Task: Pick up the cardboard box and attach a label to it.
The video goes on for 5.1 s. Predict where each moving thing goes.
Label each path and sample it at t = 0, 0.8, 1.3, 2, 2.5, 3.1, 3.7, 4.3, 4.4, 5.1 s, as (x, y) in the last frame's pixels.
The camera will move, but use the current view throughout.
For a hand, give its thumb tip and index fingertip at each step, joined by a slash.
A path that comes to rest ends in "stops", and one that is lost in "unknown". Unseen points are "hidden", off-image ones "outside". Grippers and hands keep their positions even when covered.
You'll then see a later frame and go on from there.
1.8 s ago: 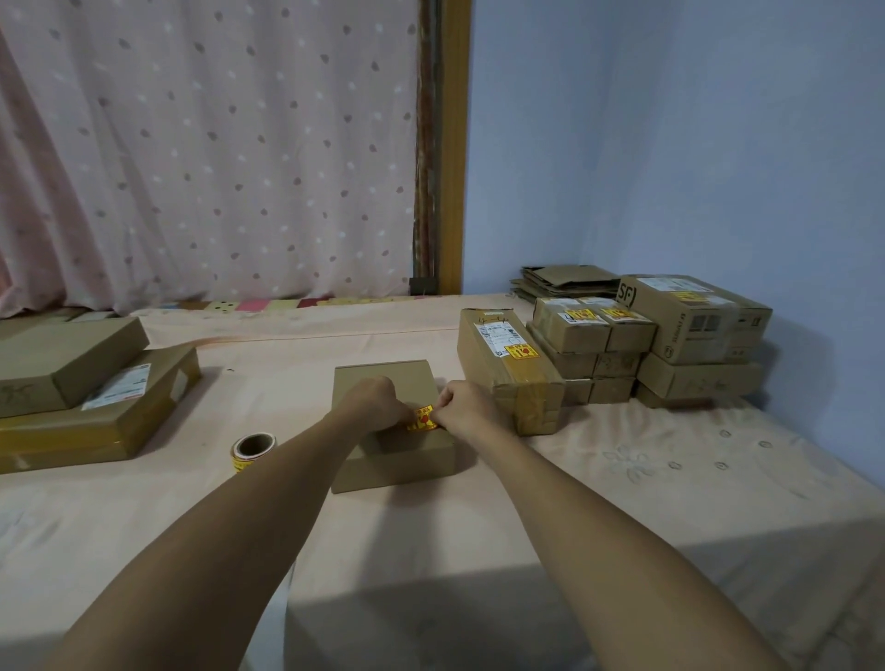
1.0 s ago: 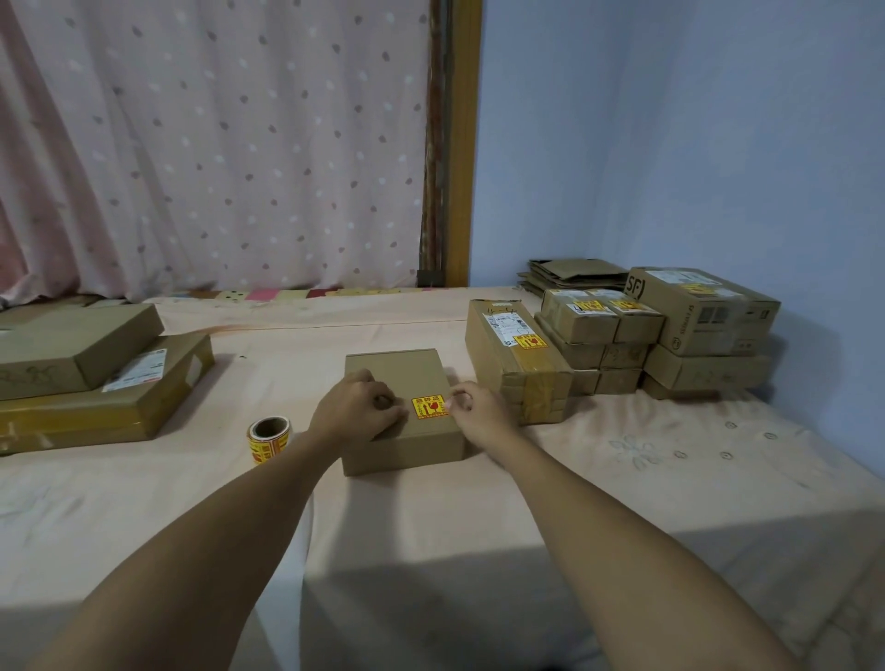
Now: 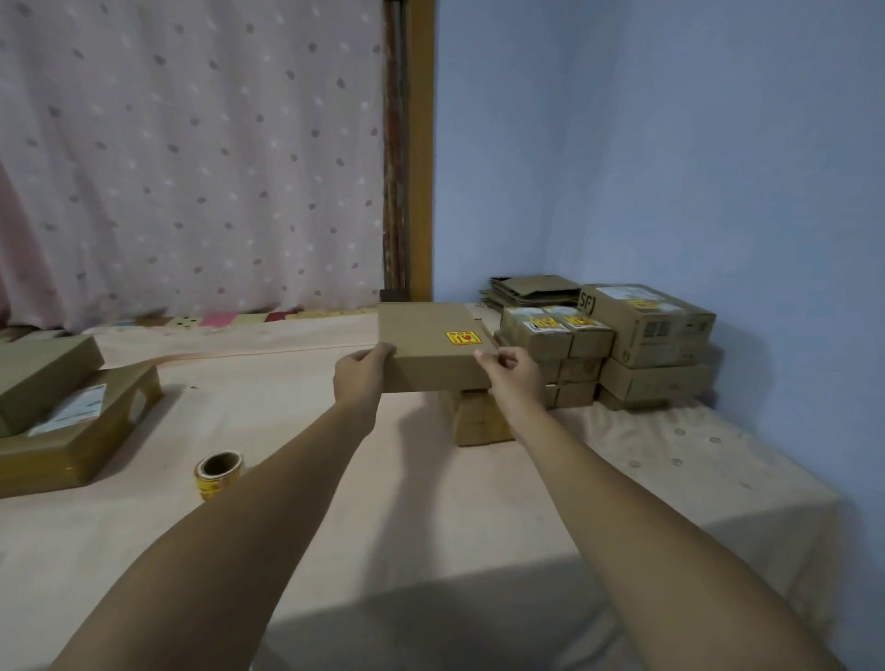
plain brown cardboard box: (434, 346) (476, 343) (471, 344) (487, 343) stops
cardboard box with handwritten numbers on its side: (39, 376) (39, 376) (39, 376) (39, 376) outside outside outside (204, 282) (242, 274) (315, 363)
yellow and red sticker label: (463, 336) (506, 335) stops
left hand: (390, 342)/(386, 354) (449, 341)/(441, 349) (396, 347)/(380, 347) outside outside outside (5, 333)/(6, 333) (233, 290)/(230, 308) (243, 288)/(243, 306) (250, 316)/(254, 324)
right hand: (475, 348)/(489, 351) (530, 350)/(540, 353) (447, 322)/(455, 309) (75, 356)/(118, 347) outside/(50, 382) outside/(36, 363) (95, 316)/(139, 291) (238, 320)/(265, 295) (291, 306)/(318, 292) (384, 333)/(380, 335)

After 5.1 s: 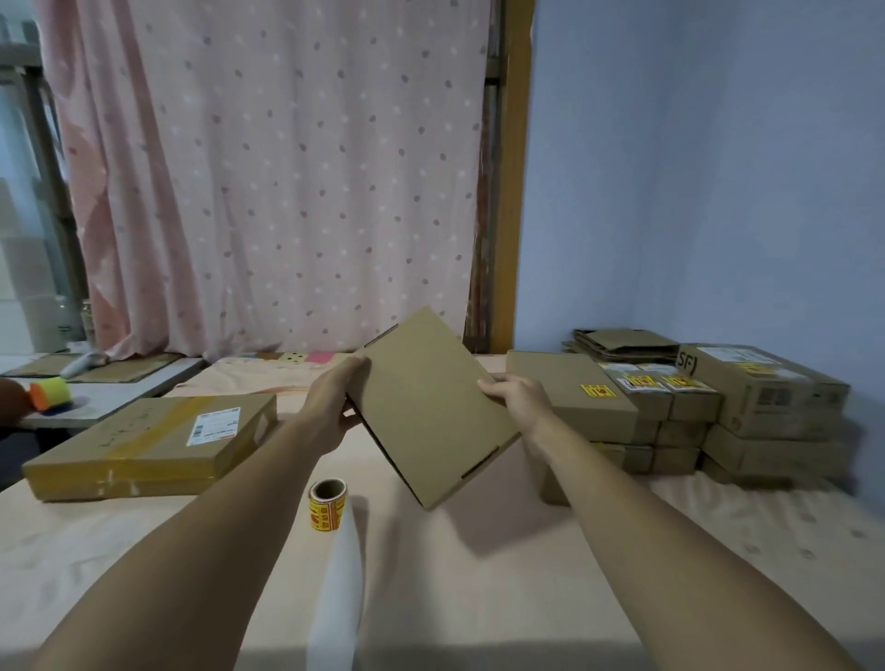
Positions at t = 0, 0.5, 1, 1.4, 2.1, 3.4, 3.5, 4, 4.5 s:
cardboard box with handwritten numbers on its side: (429, 407) (417, 401) (437, 457) (435, 479) (436, 492) stops
roll of yellow labels with trailing backing strip: (328, 505) (328, 505) (328, 505) (320, 516) (387, 416) (394, 435) (392, 434) (382, 436) (354, 452)
yellow and red sticker label: hidden hidden hidden hidden (392, 406) (406, 432) (408, 429) (400, 429) (406, 436)
left hand: (367, 360)/(368, 367) (348, 362)/(349, 369) (365, 445)/(354, 455) (334, 489)/(331, 483) (378, 435)/(385, 426) (396, 453)/(402, 443) (398, 450)/(401, 445) (384, 453)/(382, 450) (349, 467)/(350, 463)
right hand: (481, 383)/(476, 384) (463, 381)/(474, 396) (473, 430)/(479, 448) (469, 468)/(483, 451) (401, 419)/(398, 416) (407, 431)/(410, 428) (400, 434)/(409, 433) (404, 432)/(401, 433) (426, 425)/(421, 431)

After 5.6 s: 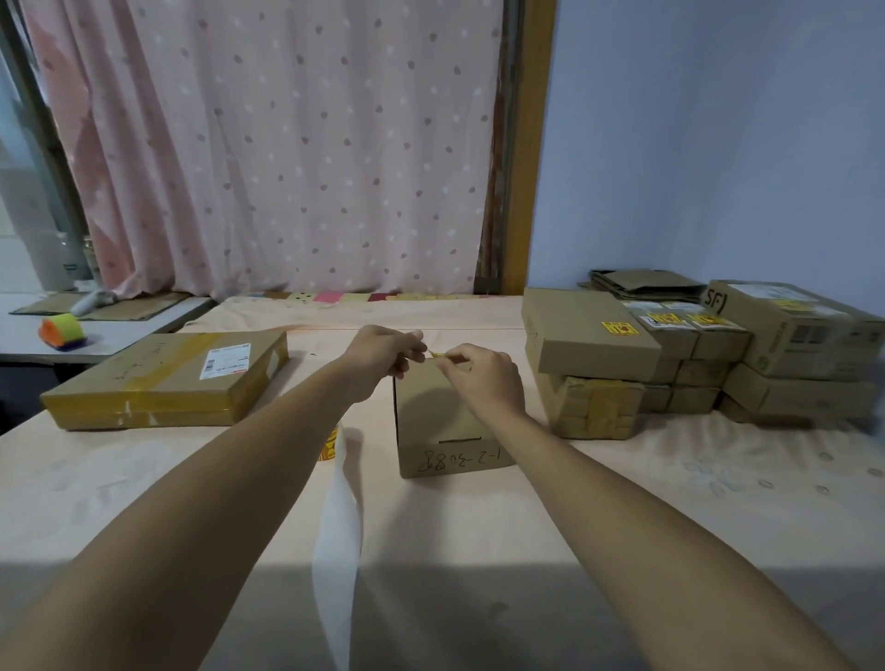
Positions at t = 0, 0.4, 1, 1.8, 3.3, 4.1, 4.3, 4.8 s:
cardboard box with handwritten numbers on its side: (449, 419) (449, 419) (449, 419) (449, 419) (446, 414) (535, 278) (583, 292) (581, 309)
yellow and red sticker label: (440, 356) (451, 340) (474, 373) (479, 406) (470, 407) (572, 259) (622, 276) (624, 293)
left hand: (417, 336)/(420, 357) (437, 343)/(436, 348) (461, 373)/(459, 375) (471, 403)/(456, 399) (411, 410)/(400, 420) (506, 271)/(510, 278) (563, 277)/(558, 281) (568, 326)/(547, 306)
right hand: (440, 357)/(444, 360) (453, 355)/(459, 351) (495, 371)/(492, 377) (494, 404)/(496, 405) (492, 410)/(499, 428) (605, 270)/(601, 293) (663, 281)/(656, 304) (642, 319)/(675, 317)

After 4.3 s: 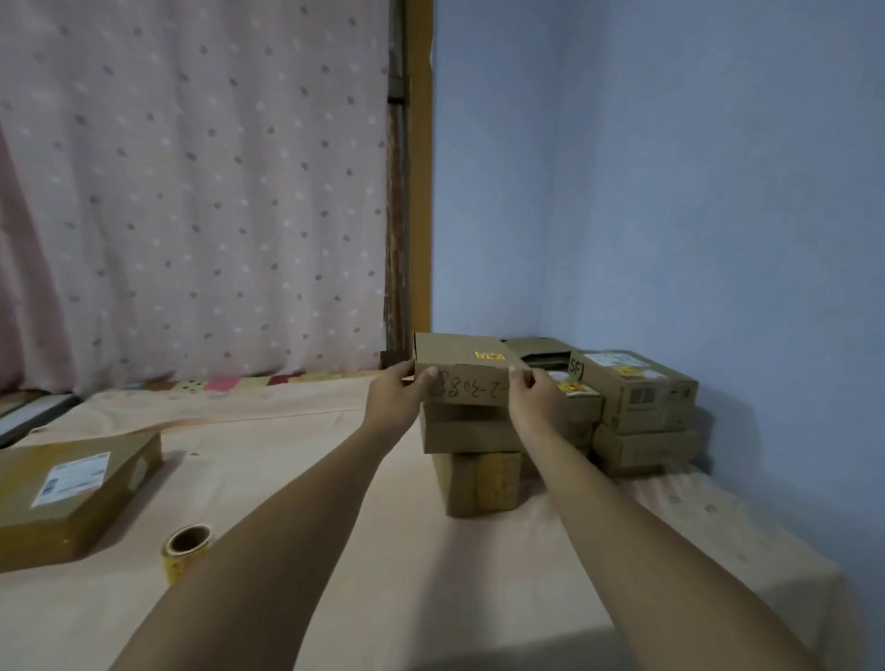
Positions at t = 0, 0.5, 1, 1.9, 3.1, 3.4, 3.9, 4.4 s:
cardboard box with handwritten numbers on its side: (467, 368) (473, 381) (475, 380) (485, 375) stops
large flat box with yellow tape: (66, 495) (66, 495) (66, 495) (66, 495) outside (35, 416) (255, 433) (316, 478)
roll of yellow labels with trailing backing strip: (188, 552) (188, 552) (188, 552) (188, 552) (188, 552) (188, 552) (188, 552) (209, 553)
left hand: (433, 364)/(432, 366) (446, 406)/(428, 388) (448, 412)/(431, 394) (178, 465)/(156, 457) outside (13, 454)/outside (201, 451)/(154, 463) (207, 545)/(199, 538)
right hand: (517, 362)/(518, 381) (510, 394)/(539, 389) (519, 392)/(548, 386) (231, 441)/(257, 410) (84, 473)/(106, 473) (158, 432)/(180, 415) (337, 432)/(343, 431) (390, 466)/(394, 463)

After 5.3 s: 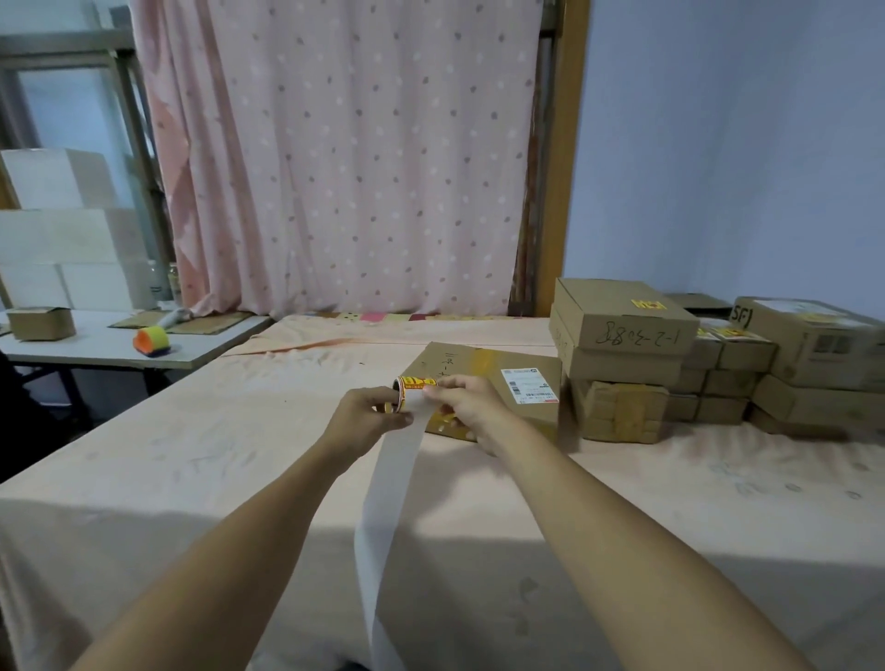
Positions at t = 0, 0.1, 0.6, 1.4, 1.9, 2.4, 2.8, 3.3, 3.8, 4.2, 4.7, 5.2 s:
roll of yellow labels with trailing backing strip: (412, 392) (420, 394) (442, 405) (430, 416) (427, 418) (407, 428) (350, 456) (357, 452) (348, 441) stops
yellow and red sticker label: (419, 382) (425, 384) (452, 399) (452, 413) (450, 418) (464, 415) (479, 398) (491, 382) (484, 381) (489, 376) (531, 388) (517, 392)
left hand: (409, 420)/(416, 407) (419, 424)/(428, 406) (447, 414)/(419, 431) (439, 433)/(409, 435) (435, 434)/(409, 439) (405, 445)/(391, 447) (354, 448)/(350, 453) (367, 444)/(361, 438) (453, 392)/(447, 411) (481, 386)/(480, 389) (521, 393)/(514, 393) (506, 392)/(503, 385)
right hand: (427, 386)/(430, 388) (430, 394)/(436, 389) (437, 408)/(439, 391) (436, 417)/(440, 412) (451, 419)/(445, 421) (479, 404)/(474, 408) (492, 397)/(488, 398) (506, 388)/(507, 384) (494, 406)/(489, 385) (511, 406)/(501, 392) (544, 396)/(541, 401) (531, 394)/(534, 406)

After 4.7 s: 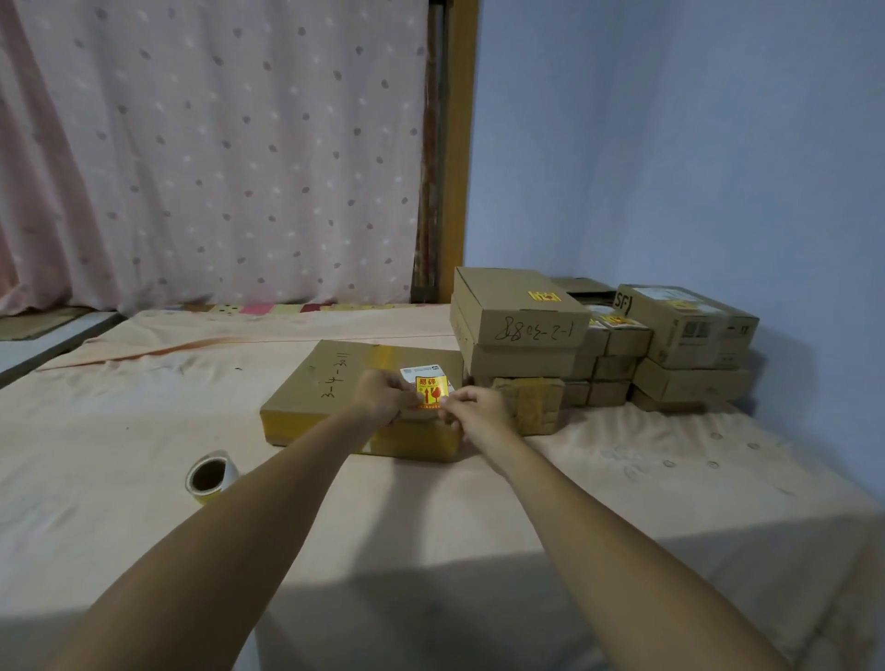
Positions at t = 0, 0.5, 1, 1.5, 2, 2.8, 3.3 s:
large flat box with yellow tape: (364, 396) (364, 396) (364, 396) (364, 396) (374, 396) (389, 387) (397, 385)
yellow and red sticker label: (431, 392) (418, 395) (406, 398) (403, 402) (404, 400) (423, 388) (432, 385)
left hand: (421, 398)/(413, 398) (405, 396)/(402, 388) (390, 392)/(386, 383) (392, 398)/(392, 391) (329, 399)/(297, 388) (338, 404)/(299, 407) (347, 404)/(311, 406)
right hand: (445, 399)/(442, 406) (432, 396)/(435, 409) (415, 403)/(422, 409) (412, 401)/(410, 397) (434, 406)/(458, 414) (460, 407)/(482, 404) (473, 409)/(492, 399)

